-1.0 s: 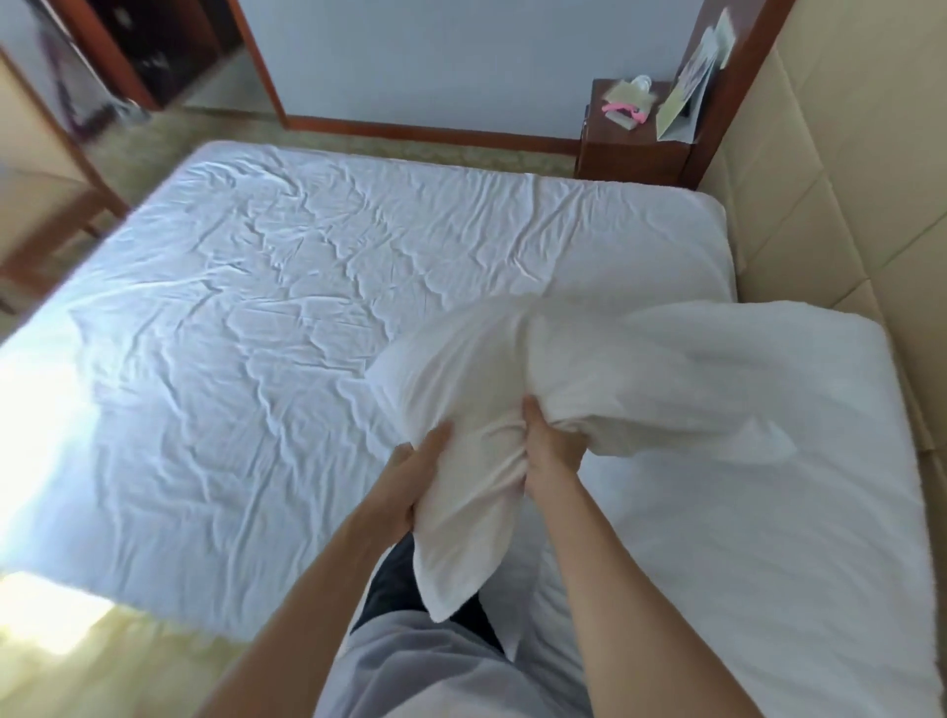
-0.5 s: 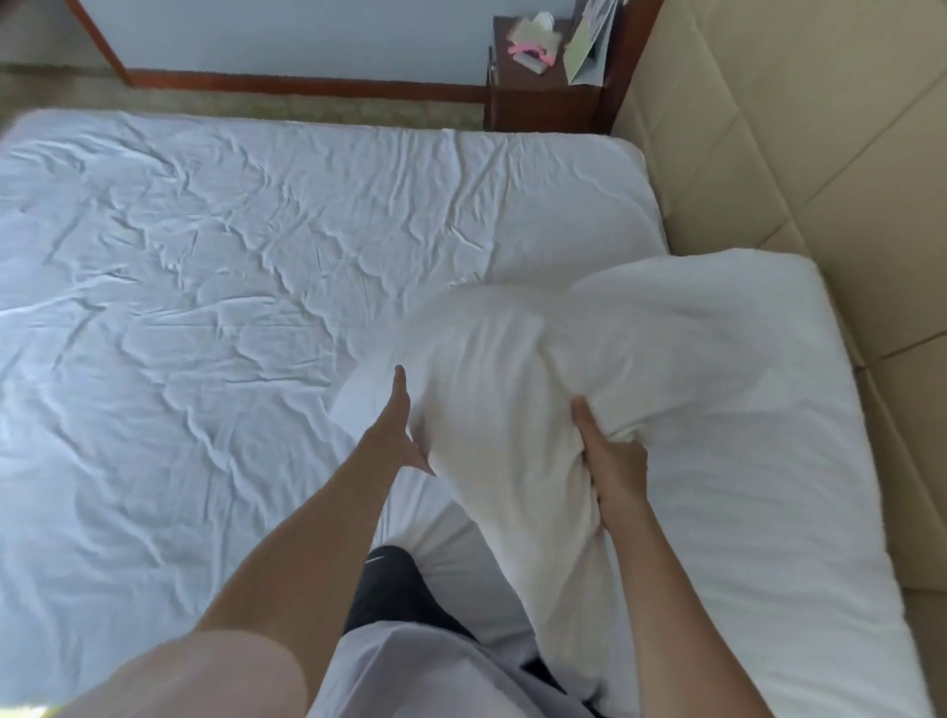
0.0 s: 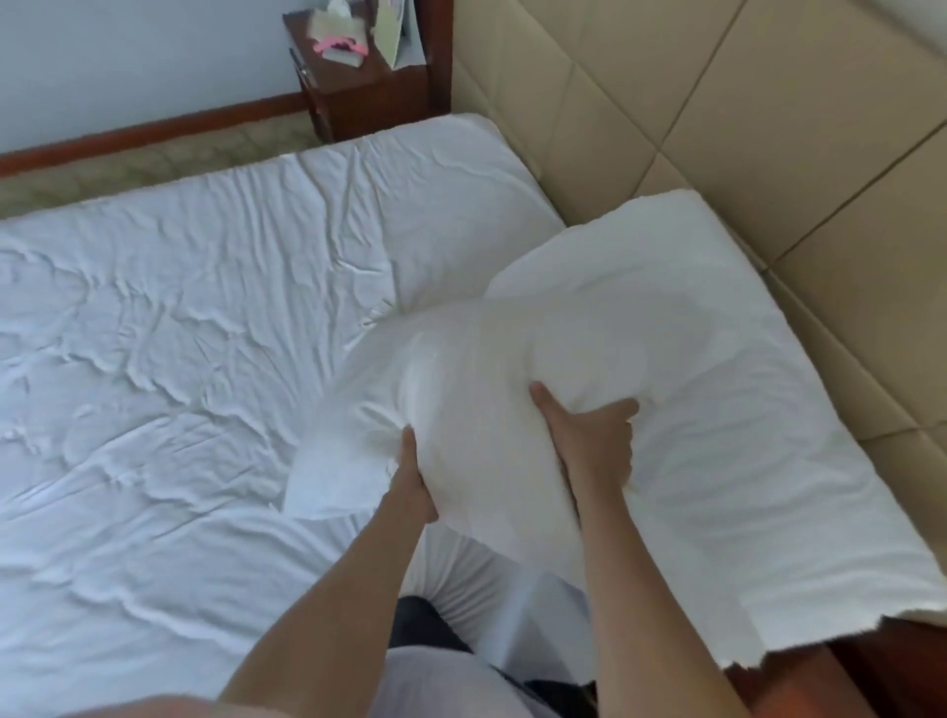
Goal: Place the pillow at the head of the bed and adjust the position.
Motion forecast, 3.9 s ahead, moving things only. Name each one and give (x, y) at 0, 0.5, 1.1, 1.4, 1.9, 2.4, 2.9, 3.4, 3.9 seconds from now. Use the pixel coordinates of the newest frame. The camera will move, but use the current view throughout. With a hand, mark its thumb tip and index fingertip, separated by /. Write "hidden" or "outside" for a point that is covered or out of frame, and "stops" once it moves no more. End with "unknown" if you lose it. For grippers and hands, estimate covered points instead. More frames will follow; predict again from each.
white pillow: (488, 415) (541, 403) outside (828, 468) (787, 443) (782, 437) (774, 439) (774, 461) (808, 485)
left hand: (414, 414)/(440, 444) (410, 344)/(421, 356) (873, 278)/(823, 300) (751, 462)/(730, 465) (752, 411)/(774, 326) (731, 413)/(749, 354) (715, 401)/(782, 336) (736, 435)/(731, 390) (792, 569)/(741, 564)
right hand: (537, 383)/(624, 406) (685, 394)/(669, 403) outside outside (801, 514)/(907, 485) (795, 511)/(916, 482) (797, 507)/(873, 449) (811, 523)/(851, 469) (834, 601)/(838, 597)

